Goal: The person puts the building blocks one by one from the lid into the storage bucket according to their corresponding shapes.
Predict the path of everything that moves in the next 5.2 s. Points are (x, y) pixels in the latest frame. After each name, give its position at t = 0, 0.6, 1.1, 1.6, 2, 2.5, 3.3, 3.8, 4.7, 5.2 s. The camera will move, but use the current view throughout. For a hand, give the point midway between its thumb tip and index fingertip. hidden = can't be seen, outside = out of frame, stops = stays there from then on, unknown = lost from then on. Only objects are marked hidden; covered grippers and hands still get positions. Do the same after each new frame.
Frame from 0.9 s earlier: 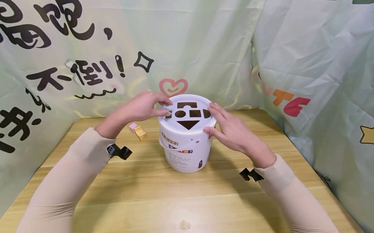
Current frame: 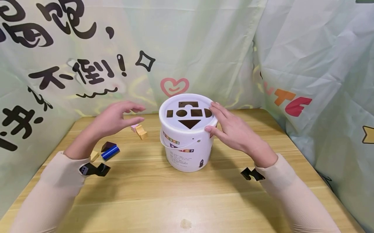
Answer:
dark blue cylinder block: (110, 153) (110, 153) (110, 153) (110, 153) (110, 152) (110, 153) (111, 155) (112, 153) (110, 141) (115, 131)
left hand: (146, 115) (125, 126) (117, 137) (114, 145) (114, 150) (114, 153) (115, 156) (115, 151) (113, 138) (116, 128)

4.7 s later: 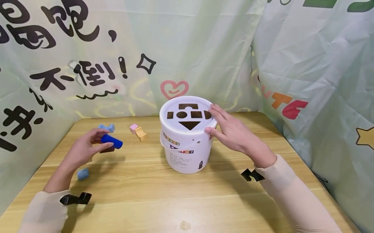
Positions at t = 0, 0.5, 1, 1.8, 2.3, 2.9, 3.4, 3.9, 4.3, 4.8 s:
dark blue cylinder block: (112, 141) (117, 131) (130, 120) (160, 107) (176, 103) (182, 105) (181, 109) hidden hidden hidden
left hand: (113, 139) (117, 129) (132, 117) (165, 104) (182, 99) (187, 101) (186, 106) (185, 109) (178, 109) (161, 115)

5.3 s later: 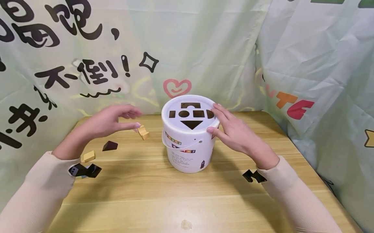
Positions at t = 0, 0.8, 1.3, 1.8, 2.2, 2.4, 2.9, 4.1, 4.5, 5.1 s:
yellow semicircle block: (89, 157) (89, 157) (89, 157) (89, 157) (91, 155) (90, 156) (90, 156) (90, 149) (100, 148) (115, 138)
left hand: (143, 121) (111, 139) (99, 149) (94, 152) (94, 154) (94, 155) (94, 155) (95, 150) (104, 149) (122, 138)

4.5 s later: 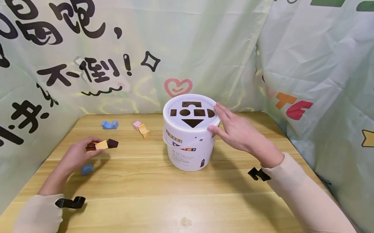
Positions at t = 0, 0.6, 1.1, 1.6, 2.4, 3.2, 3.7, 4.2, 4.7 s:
yellow semicircle block: (102, 145) (117, 135) (129, 123) (149, 107) (177, 100) (197, 100) (209, 105) (211, 110) hidden
left hand: (105, 147) (123, 136) (135, 124) (155, 109) (184, 101) (203, 103) (212, 107) (214, 112) (213, 108)

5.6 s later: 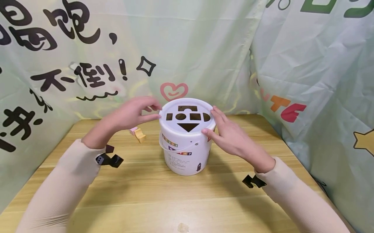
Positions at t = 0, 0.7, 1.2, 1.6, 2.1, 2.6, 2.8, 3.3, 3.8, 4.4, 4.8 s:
light blue rectangular block: hidden (81, 175) (81, 175) (81, 175) (81, 175) (81, 175) (80, 174) (79, 174) (83, 173) (85, 165) (90, 156)
left hand: (163, 114) (124, 137) (113, 147) (103, 152) (89, 161) (86, 170) (86, 173) (84, 174) (87, 173) (88, 166) (92, 156)

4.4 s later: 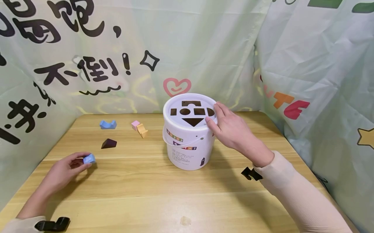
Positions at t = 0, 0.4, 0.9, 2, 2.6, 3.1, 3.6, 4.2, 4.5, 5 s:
light blue rectangular block: (89, 159) (95, 149) (105, 136) (140, 108) (159, 99) (171, 101) (176, 107) (175, 109) hidden hidden
left hand: (91, 160) (95, 150) (107, 137) (141, 111) (160, 101) (173, 103) (178, 107) (179, 109) (179, 108) (166, 103)

